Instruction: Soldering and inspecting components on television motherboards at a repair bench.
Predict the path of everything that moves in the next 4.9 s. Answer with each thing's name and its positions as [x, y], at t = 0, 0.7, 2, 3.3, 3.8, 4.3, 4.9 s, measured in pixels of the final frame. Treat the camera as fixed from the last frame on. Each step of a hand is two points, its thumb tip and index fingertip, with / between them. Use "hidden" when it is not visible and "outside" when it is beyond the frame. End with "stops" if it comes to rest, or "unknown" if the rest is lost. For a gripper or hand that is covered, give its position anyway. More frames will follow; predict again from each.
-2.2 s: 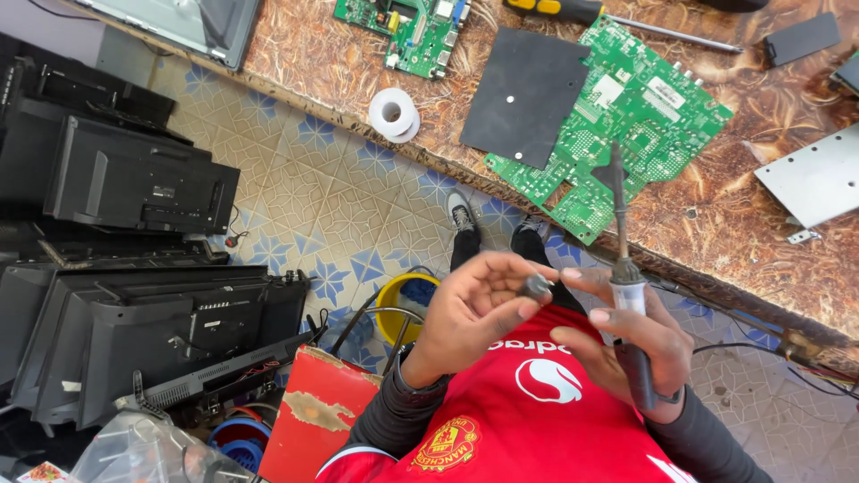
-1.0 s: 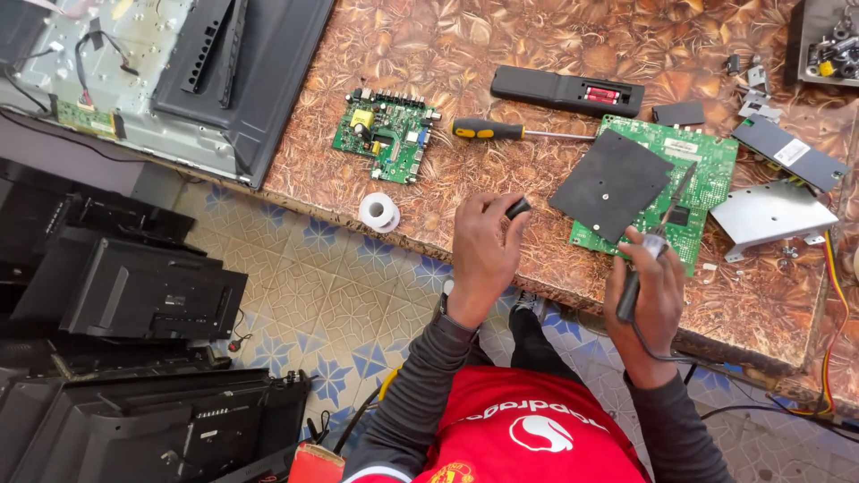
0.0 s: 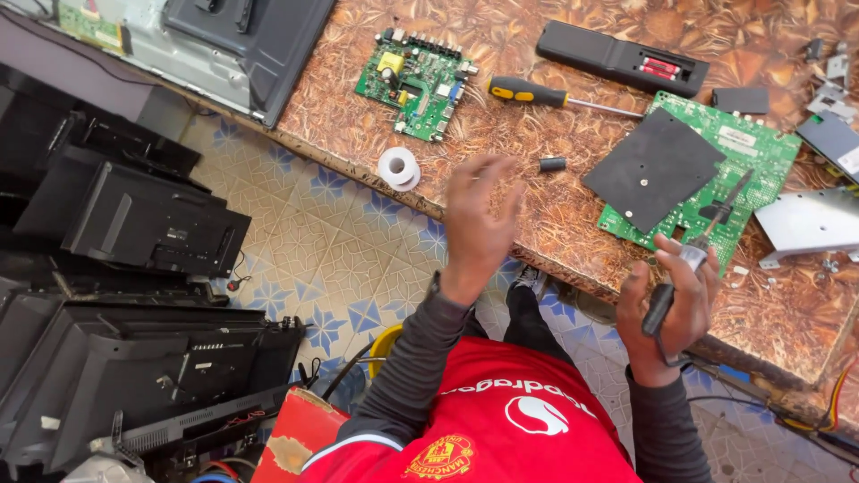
soldering iron: [691, 258] [686, 257] [690, 264] [583, 278] [612, 274] [618, 277] [605, 270]
white solder wire spool: [399, 168] [322, 86] [329, 92] [329, 92] [329, 92] [329, 92] [463, 259]
small green motherboard with L-shaped black sheet: [413, 85] [413, 85] [478, 223] [528, 234] [540, 221] stops
left hand: [518, 187]/[507, 160] [356, 102]/[299, 76] [442, 210]/[459, 232] [497, 263]/[503, 261] [512, 247]/[512, 246] [390, 161]/[364, 149] [479, 250]/[474, 249]
right hand: [646, 263]/[659, 259] [643, 272]/[654, 261] [649, 276]/[654, 264] [547, 296]/[556, 277] [561, 285]/[582, 272] [550, 301]/[589, 280] [550, 289]/[575, 270]

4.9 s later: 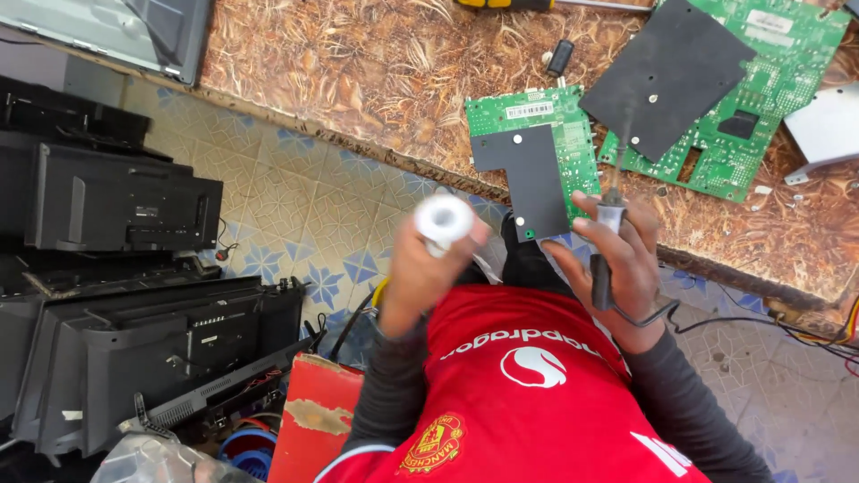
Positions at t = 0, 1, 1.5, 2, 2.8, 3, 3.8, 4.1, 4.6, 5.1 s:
soldering iron: [609, 216] [663, 190] [556, 233] [540, 233] [572, 222] [574, 223] [580, 217] [603, 197] [609, 187] [610, 187]
white solder wire spool: [443, 221] [470, 257] [469, 263] [470, 268] [453, 243] [447, 237] [443, 231] [462, 213] [462, 197] [465, 210]
small green motherboard with L-shaped black sheet: [534, 158] [564, 130] [512, 173] [501, 172] [504, 159] [508, 156] [508, 151] [519, 137] [526, 125] [528, 122]
left hand: [459, 208]/[454, 208] [519, 256]/[520, 233] [510, 254]/[480, 219] [506, 253]/[486, 223] [475, 214]/[461, 199] [472, 203]/[460, 191] [474, 196]/[462, 194] [494, 184]/[490, 179] [499, 181]/[495, 165] [485, 183]/[484, 171]
right hand: [547, 243]/[574, 221] [622, 202]/[640, 203] [529, 247]/[530, 240] [524, 245]/[514, 241] [527, 236]/[542, 229] [521, 240]/[539, 230] [532, 229]/[548, 225] [552, 207]/[570, 201] [555, 198]/[576, 191] [554, 197]/[576, 192]

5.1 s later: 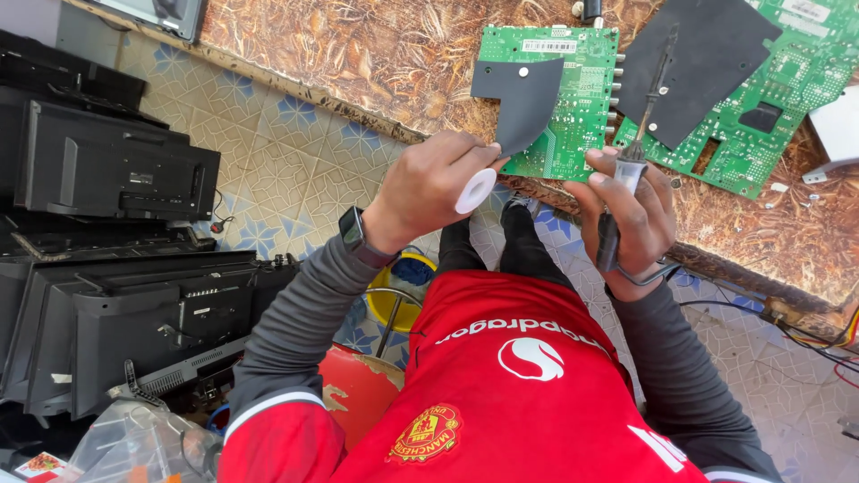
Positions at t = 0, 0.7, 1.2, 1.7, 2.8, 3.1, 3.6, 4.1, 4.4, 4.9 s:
soldering iron: [628, 173] [633, 168] outside hidden hidden hidden hidden hidden hidden hidden
white solder wire spool: [474, 190] [473, 152] [470, 166] [390, 95] [373, 58] stops
small green motherboard with L-shaped black sheet: [546, 101] [545, 97] [555, 85] [561, 78] [558, 73] [585, 78] [586, 94] [563, 116] [581, 109] [570, 107]
left hand: [497, 163]/[496, 150] [511, 145]/[493, 151] [516, 162]/[503, 141] [452, 83]/[406, 62] [547, 159]/[547, 126] [589, 172]/[585, 148] [600, 191]/[600, 183] [584, 203]/[586, 200] [584, 201]/[584, 197] [579, 196]/[586, 190]
right hand: [569, 180]/[592, 176] [573, 177]/[594, 173] outside outside [579, 150]/[590, 139] [589, 185]/[608, 177] [596, 209]/[616, 190] [595, 214]/[615, 187] [607, 218]/[619, 194] [621, 214]/[607, 191]

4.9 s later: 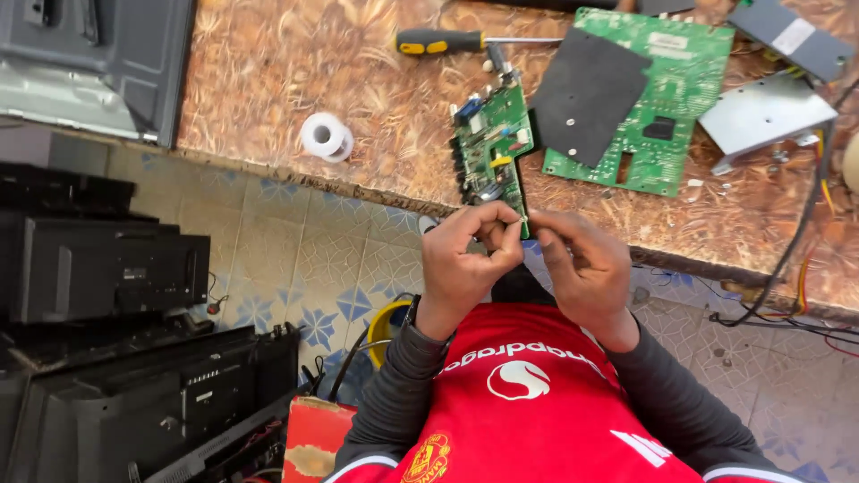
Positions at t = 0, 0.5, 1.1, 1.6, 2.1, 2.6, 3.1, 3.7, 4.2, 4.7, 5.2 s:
small green motherboard with L-shaped black sheet: [493, 150] [498, 151] [474, 164] [453, 165] [454, 165] [468, 161] [488, 158] [497, 158] [496, 151] [450, 160] [464, 170]
left hand: [512, 221]/[513, 216] [503, 234]/[496, 232] [487, 234]/[481, 236] [470, 234]/[466, 233] [473, 235]/[470, 230] [492, 232]/[487, 232] [506, 233]/[500, 231] [504, 233]/[495, 233] [488, 233]/[483, 229] [420, 233]/[413, 222] [437, 246]/[435, 248]
right hand: [551, 230]/[535, 214] [514, 232]/[508, 230] [489, 232]/[492, 225] [482, 230]/[470, 223] [483, 232]/[477, 225] [498, 233]/[502, 225] [525, 237]/[525, 227] [526, 242]/[527, 227] [511, 237]/[515, 224] [479, 180]/[482, 165] [478, 17]/outside

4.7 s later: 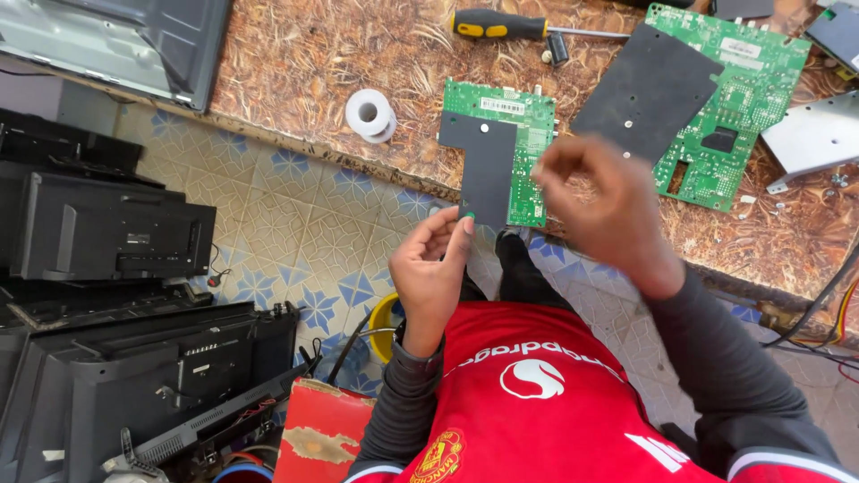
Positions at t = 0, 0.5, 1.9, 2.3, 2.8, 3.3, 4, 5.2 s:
soldering iron: hidden hidden hidden hidden [616, 243] [693, 216] [633, 202] [640, 195]
white solder wire spool: [370, 115] [370, 115] [320, 189] [423, 239] [477, 241] [462, 201] stops
small green motherboard with L-shaped black sheet: [499, 150] [514, 162] [519, 150] stops
left hand: [466, 224]/[458, 211] [485, 238]/[480, 240] [333, 175]/[320, 171] [468, 235]/[458, 227] [534, 240]/[527, 243] [503, 184]/[492, 183] stops
right hand: [536, 174]/[541, 159] [548, 3]/outside unknown

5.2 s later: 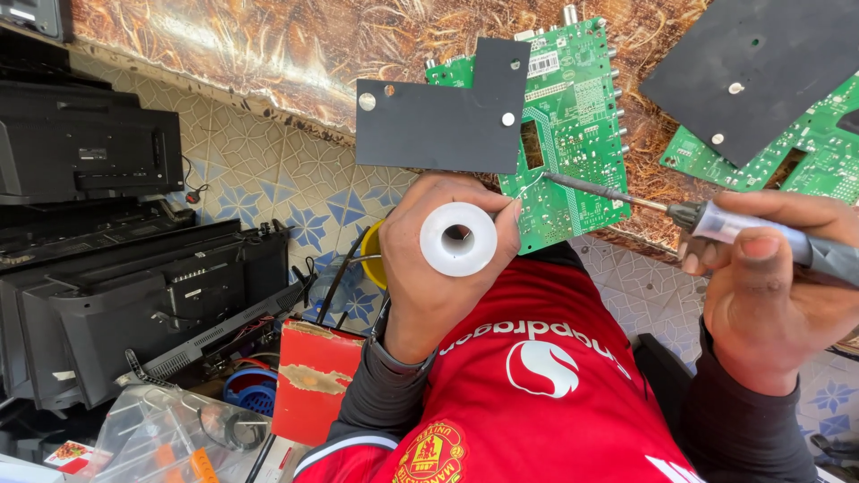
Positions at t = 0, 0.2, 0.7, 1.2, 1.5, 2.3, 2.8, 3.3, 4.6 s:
soldering iron: [721, 224] [705, 248] [713, 231] [709, 234] [756, 246] [702, 238] [702, 238] [703, 237] [779, 251]
white solder wire spool: [458, 239] [457, 240] [462, 238] [456, 240] [421, 260] [449, 240] [453, 235] [456, 239] [253, 31]
left hand: [520, 208]/[502, 208] [519, 208]/[502, 208] [521, 208]/[504, 203] [513, 203]/[497, 203] [479, 224]/[464, 227] [503, 223]/[486, 221] [506, 218]/[491, 216] [509, 223]/[492, 218] [301, 42]/[238, 21]
right hand: [754, 243]/[731, 206] [717, 253]/[714, 223] [752, 245]/[731, 213] [744, 253]/[725, 216] [801, 261]/[768, 229] [732, 259]/[718, 218] [736, 257]/[720, 219] [723, 245]/[724, 219] [801, 301]/[783, 255]

